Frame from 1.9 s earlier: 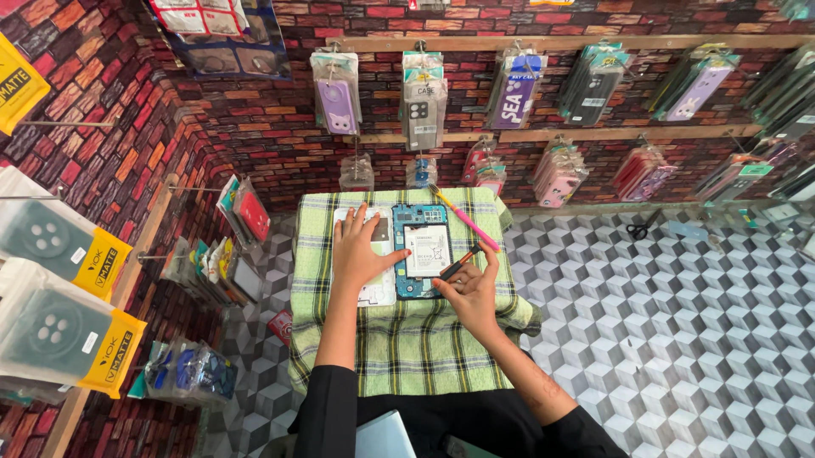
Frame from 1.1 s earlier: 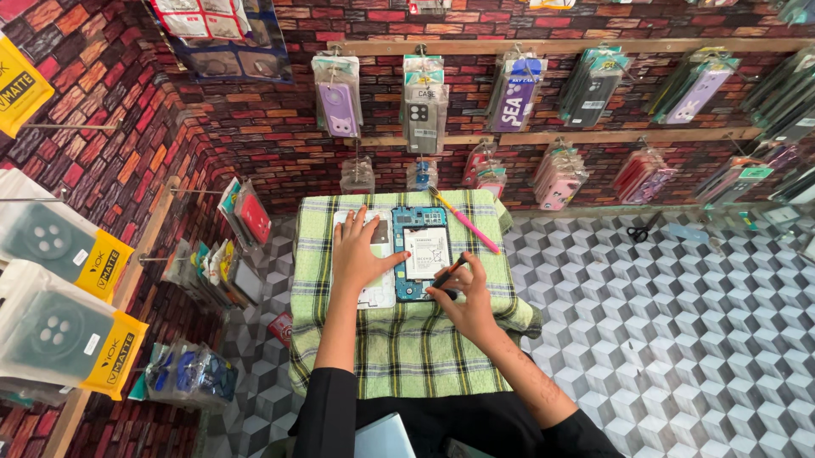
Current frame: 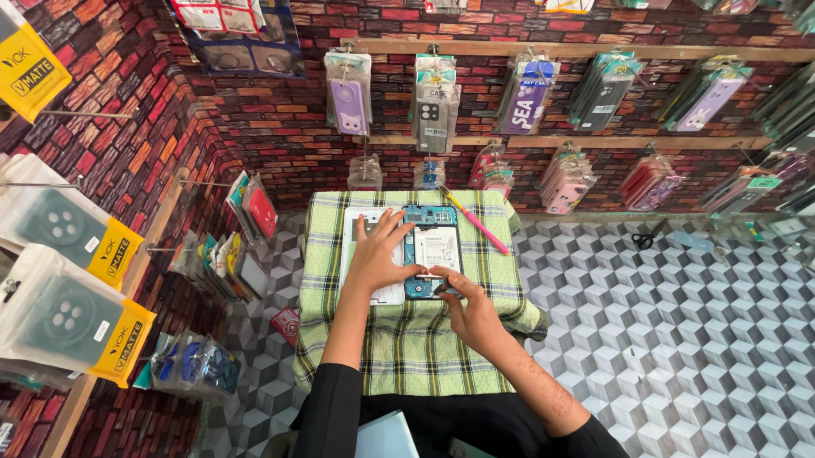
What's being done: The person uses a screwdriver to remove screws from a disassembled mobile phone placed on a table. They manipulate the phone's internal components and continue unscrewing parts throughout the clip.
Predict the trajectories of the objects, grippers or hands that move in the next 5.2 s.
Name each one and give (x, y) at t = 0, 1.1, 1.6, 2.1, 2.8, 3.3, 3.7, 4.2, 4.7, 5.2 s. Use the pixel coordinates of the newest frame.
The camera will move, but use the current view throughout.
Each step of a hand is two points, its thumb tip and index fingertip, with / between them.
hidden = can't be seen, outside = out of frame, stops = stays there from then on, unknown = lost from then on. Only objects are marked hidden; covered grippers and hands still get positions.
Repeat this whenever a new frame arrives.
black and orange screwdriver: (442, 286) (450, 291) (458, 291) (457, 281) (457, 281) (467, 275) (466, 276) (464, 277) (461, 282) (459, 281)
left hand: (425, 273)/(412, 226) (430, 285)/(415, 229) (430, 285)/(413, 229) (429, 284)/(414, 229) (429, 286)/(414, 228) (430, 284)/(413, 228) (430, 284)/(413, 229) (430, 285)/(414, 228) (433, 285)/(418, 230) (434, 297)/(416, 228)
right hand: (449, 297)/(455, 281) (451, 295)/(462, 282) (447, 297)/(467, 285) (453, 288)/(478, 272) (455, 288)/(478, 273) (463, 284)/(488, 267) (461, 283)/(487, 267) (460, 284)/(483, 268) (460, 288)/(472, 270) (459, 289)/(468, 270)

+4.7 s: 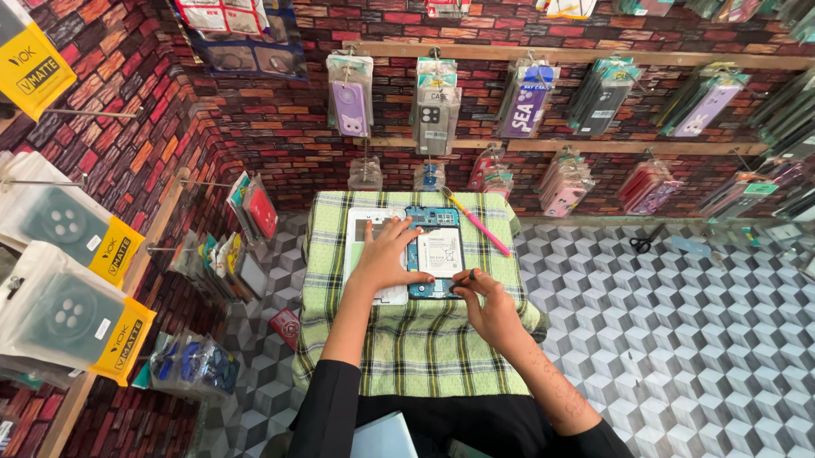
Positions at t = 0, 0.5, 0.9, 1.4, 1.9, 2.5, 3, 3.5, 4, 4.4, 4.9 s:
black and orange screwdriver: (462, 282) (460, 282) (456, 284) (452, 284) (452, 288) (465, 281) (489, 265) (447, 247) (419, 240) stops
left hand: (434, 286)/(419, 231) (435, 298)/(417, 229) (436, 296)/(418, 231) (436, 298)/(419, 230) (435, 299)/(417, 229) (432, 297)/(415, 228) (424, 242)/(416, 223) (389, 218)/(393, 210) (392, 224)/(397, 213) stops
right hand: (462, 289)/(474, 270) (461, 289)/(470, 271) (452, 293)/(461, 273) (453, 300)/(463, 285) (458, 292)/(462, 280) (462, 289)/(491, 271) (491, 266)/(513, 248) (431, 265)/(465, 228) (408, 259)/(434, 218) stops

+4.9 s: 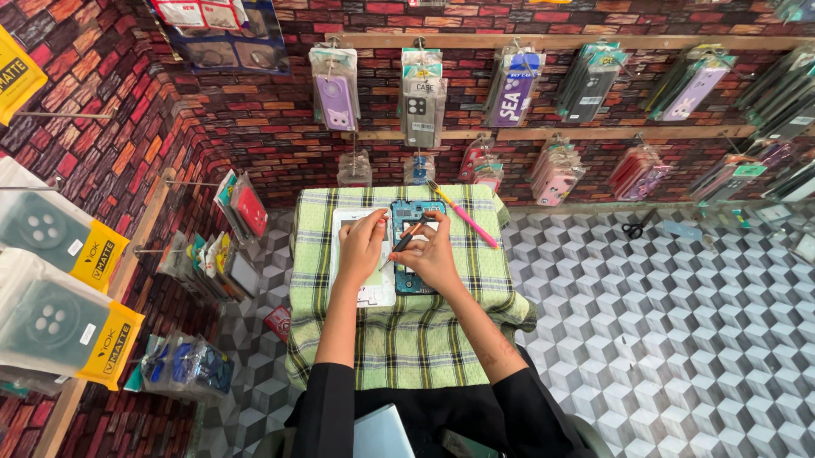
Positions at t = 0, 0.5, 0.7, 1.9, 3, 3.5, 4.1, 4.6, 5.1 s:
black and orange screwdriver: (407, 237) (408, 237) (407, 238) (410, 237) (435, 189) stops
left hand: (380, 223)/(386, 211) (382, 222)/(387, 213) (382, 223)/(387, 213) (380, 221)/(387, 213) (399, 236)/(396, 216) stops
right hand: (397, 253)/(425, 216) (397, 255)/(423, 216) (397, 254)/(423, 216) (398, 254)/(427, 216) (416, 193)/(458, 177) stops

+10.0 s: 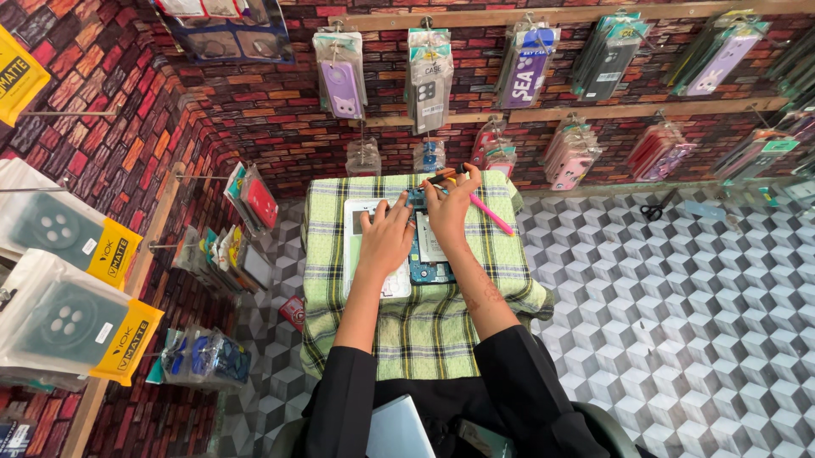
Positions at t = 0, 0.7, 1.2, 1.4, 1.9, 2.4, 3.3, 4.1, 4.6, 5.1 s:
black and orange screwdriver: (442, 177) (438, 177) (439, 176) (435, 176) (411, 168) (423, 170) (418, 174) (424, 171) stops
left hand: (410, 225)/(409, 211) (410, 225)/(408, 212) (411, 224)/(409, 212) (411, 225)/(410, 211) (410, 225)/(408, 211) (410, 227)/(407, 211) (411, 223)/(407, 210) (392, 224)/(401, 216) stops
right hand: (428, 185)/(462, 164) (424, 186)/(455, 165) (425, 185)/(454, 163) (424, 185)/(450, 163) (406, 176)/(407, 152) (419, 173)/(433, 146) (412, 182)/(428, 158) (413, 184)/(432, 157) (416, 184)/(428, 161) (423, 179)/(432, 153)

